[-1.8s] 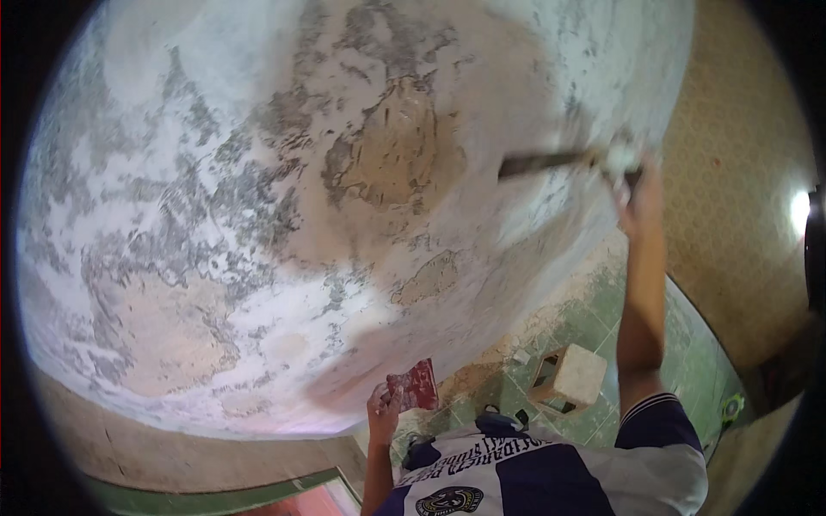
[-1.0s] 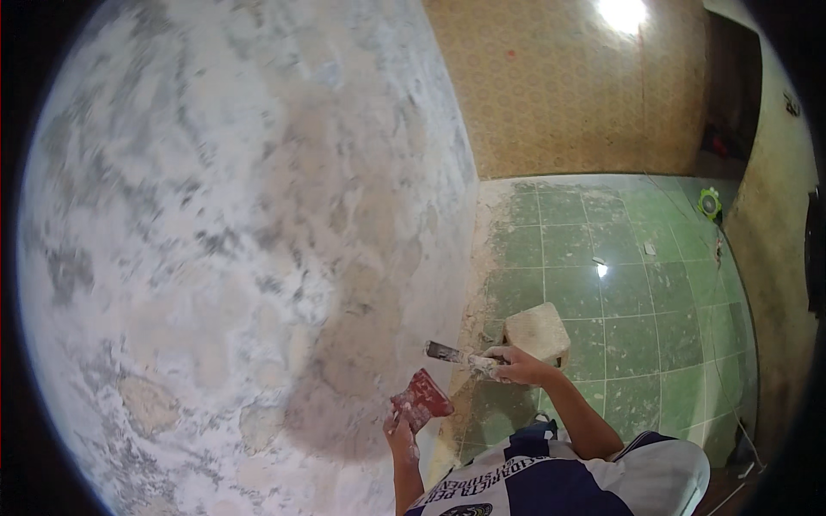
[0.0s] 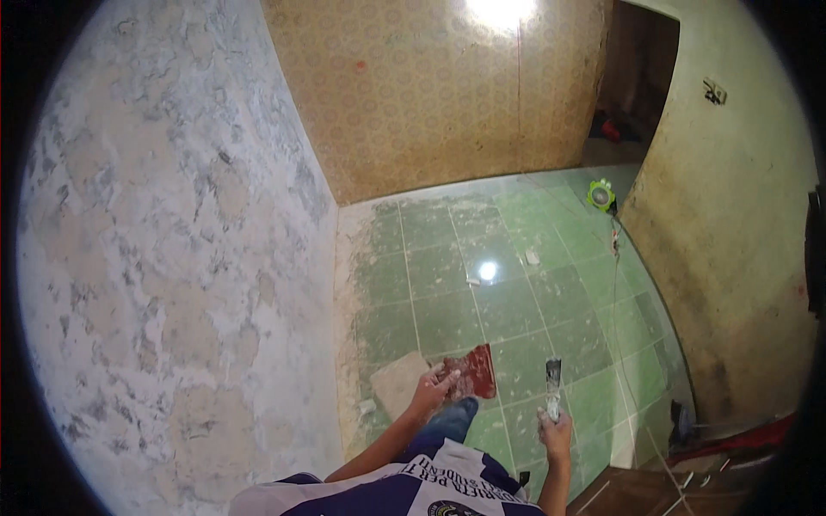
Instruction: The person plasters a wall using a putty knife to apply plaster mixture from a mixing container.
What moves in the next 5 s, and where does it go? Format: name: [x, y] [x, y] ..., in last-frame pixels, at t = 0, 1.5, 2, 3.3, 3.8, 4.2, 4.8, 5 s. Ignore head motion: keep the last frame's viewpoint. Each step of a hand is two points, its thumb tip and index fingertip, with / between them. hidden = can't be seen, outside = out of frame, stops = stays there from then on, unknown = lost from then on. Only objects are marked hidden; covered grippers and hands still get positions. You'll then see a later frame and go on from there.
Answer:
red plastic scraper: [470, 373] [486, 177] [442, 186] [508, 250] [542, 316] [513, 363] [479, 427] [475, 459]
metal putty knife: [554, 392] [515, 153] [453, 149] [463, 217] [472, 286] [442, 350] [403, 416] [411, 452]
left hand: [457, 374]/[459, 368] [480, 177]/[477, 180] [443, 190]/[438, 193] [522, 251]/[518, 261] [557, 313]/[551, 325] [532, 358]/[527, 371] [500, 421]/[496, 433] [497, 455]/[491, 465]
right hand: [540, 412]/[542, 418] [518, 163]/[518, 164] [463, 157]/[463, 159] [479, 214]/[479, 216] [490, 276]/[486, 284] [462, 334]/[454, 342] [430, 402]/[423, 412] [434, 438]/[431, 441]

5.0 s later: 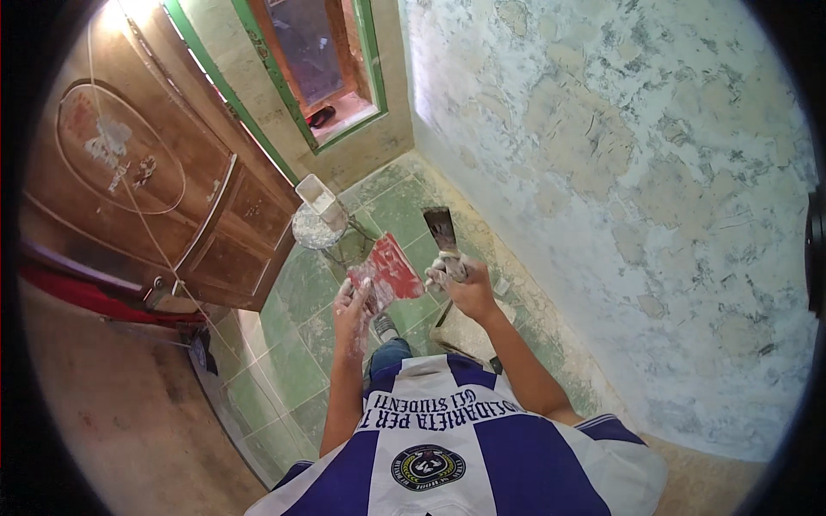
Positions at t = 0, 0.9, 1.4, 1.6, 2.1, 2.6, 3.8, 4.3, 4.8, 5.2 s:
red plastic scraper: [385, 271] [302, 201] [311, 153] [326, 120] [352, 78] [371, 93] [384, 78] [375, 77] [381, 74] [382, 78]
metal putty knife: [447, 245] [350, 193] [375, 181] [399, 135] [413, 97] [405, 84] [409, 97] [404, 110] [404, 109] [410, 104]
left hand: [366, 282]/[366, 272] [283, 208]/[289, 200] [293, 157]/[302, 152] [308, 125]/[308, 121] [339, 86]/[330, 81] [362, 95]/[359, 88] [375, 86]/[368, 77] [372, 84]/[363, 72] [379, 83]/[373, 67] [379, 86]/[373, 70]
right hand: [435, 272]/[436, 267] [341, 215]/[347, 210] [387, 190]/[388, 179] [402, 148]/[406, 144] [425, 100]/[416, 112] [418, 89]/[407, 97] [422, 104]/[414, 114] [417, 112]/[412, 125] [418, 111]/[413, 124] [426, 105]/[417, 118]

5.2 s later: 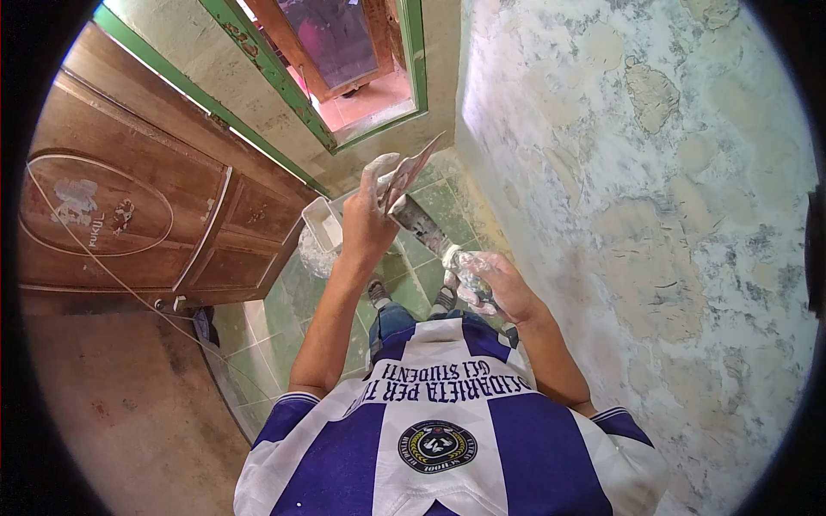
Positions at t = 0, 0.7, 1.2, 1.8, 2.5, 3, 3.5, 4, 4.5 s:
red plastic scraper: [407, 173] [404, 216] [372, 186] [388, 190] [401, 219] [359, 197] [355, 193] [295, 165] [261, 155]
metal putty knife: [443, 246] [467, 224] [472, 231] [453, 235] [441, 219] [457, 192] [386, 170] [313, 156] [324, 169]
left hand: [400, 187]/[392, 157] [381, 205]/[389, 187] [347, 198]/[342, 179] [365, 204]/[353, 184] [379, 214]/[387, 197] [339, 203]/[339, 185] [327, 200]/[325, 185] [272, 171]/[273, 159] [239, 165]/[251, 150]
right hand: [466, 260]/[449, 274] [480, 246]/[488, 222] [495, 245]/[481, 257] [473, 255]/[460, 260] [458, 240]/[460, 219] [474, 211]/[458, 219] [411, 180]/[394, 196] [321, 168]/[332, 178] [335, 177]/[342, 178]

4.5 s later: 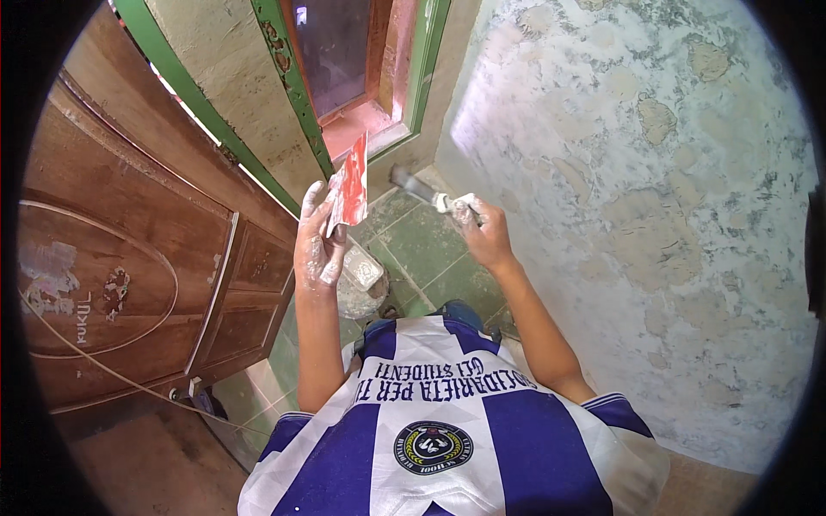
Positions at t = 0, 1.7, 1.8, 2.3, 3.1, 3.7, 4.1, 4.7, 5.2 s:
red plastic scraper: [350, 187] [347, 211] [346, 209] [316, 191] [314, 193] [332, 218] [261, 221] [264, 224] [274, 219]
metal putty knife: [436, 199] [387, 189] [389, 188] [399, 191] [414, 226] [414, 217] [427, 229] [385, 277] [388, 278]
left hand: [329, 200]/[322, 183] [314, 236]/[304, 231] [315, 234]/[306, 231] [307, 217]/[304, 215] [301, 221]/[290, 226] [314, 246]/[305, 239] [277, 239]/[275, 215] [266, 187]/[282, 186] [278, 181]/[291, 180]
right hand: [459, 206]/[457, 206] [420, 213]/[417, 193] [420, 214]/[417, 194] [433, 219]/[432, 202] [445, 246]/[437, 237] [451, 233]/[435, 229] [465, 243]/[447, 240] [423, 282]/[412, 278] [424, 281]/[411, 278]

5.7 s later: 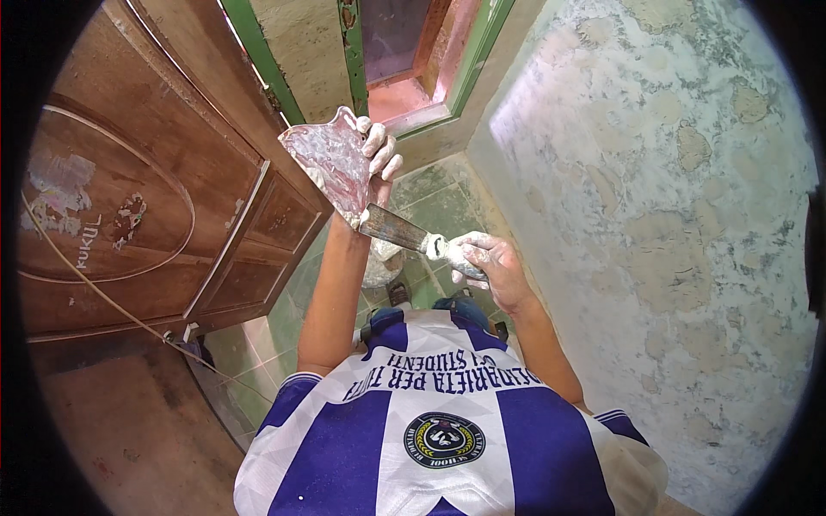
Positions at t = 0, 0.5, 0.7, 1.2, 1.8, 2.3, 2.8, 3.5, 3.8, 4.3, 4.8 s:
red plastic scraper: [333, 164] [343, 162] [348, 166] [367, 169] [347, 179] [375, 170] [381, 169] [401, 171] [385, 147] [402, 155] [400, 156]
metal putty knife: [427, 243] [426, 248] [426, 245] [433, 235] [434, 248] [435, 227] [448, 218] [472, 181] [471, 210] [465, 200] [482, 197]
left hand: [347, 130]/[361, 130] [351, 141]/[365, 137] [347, 145]/[362, 140] [358, 139]/[376, 150] [351, 153]/[365, 157] [364, 153]/[381, 162] [346, 158]/[361, 160] [359, 158]/[372, 163] [349, 152]/[363, 148] [361, 161]/[368, 158] [361, 166]/[369, 160]
right hand: [463, 250]/[450, 247] [460, 259]/[448, 254] [460, 256]/[449, 252] [471, 247]/[455, 243] [470, 255]/[459, 252] [470, 238]/[455, 236] [476, 238]/[469, 232] [496, 209]/[486, 201] [496, 232]/[488, 224] [487, 227]/[479, 218] [508, 223]/[496, 216]

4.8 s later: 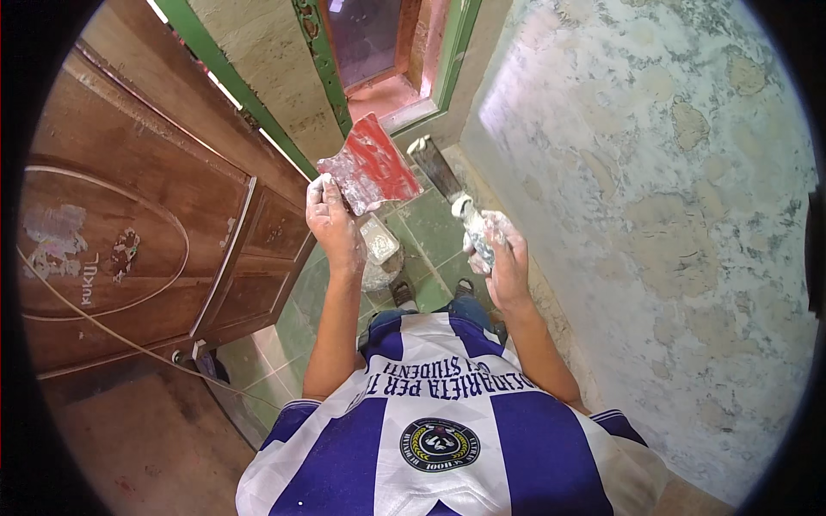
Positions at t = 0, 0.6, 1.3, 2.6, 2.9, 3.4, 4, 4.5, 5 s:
red plastic scraper: [369, 166] [440, 158] [518, 163] [537, 165] [549, 191] [542, 186] [556, 226] [530, 188] [526, 228]
metal putty knife: [458, 200] [506, 225] [589, 211] [582, 223] [582, 222] [589, 228] [597, 218] [569, 255] [596, 220]
left hand: [330, 181]/[338, 174] [404, 156]/[411, 148] [489, 169]/[491, 161] [516, 176]/[509, 161] [528, 199]/[526, 184] [520, 194]/[517, 182] [534, 213]/[533, 201] [534, 185]/[530, 174] [518, 213]/[517, 203]
right hand: [488, 226]/[475, 218] [535, 248]/[524, 236] [605, 234]/[593, 225] [599, 242]/[588, 237] [599, 243]/[588, 238] [606, 248]/[595, 242] [612, 238]/[600, 235] [592, 262]/[580, 260] [612, 242]/[598, 234]

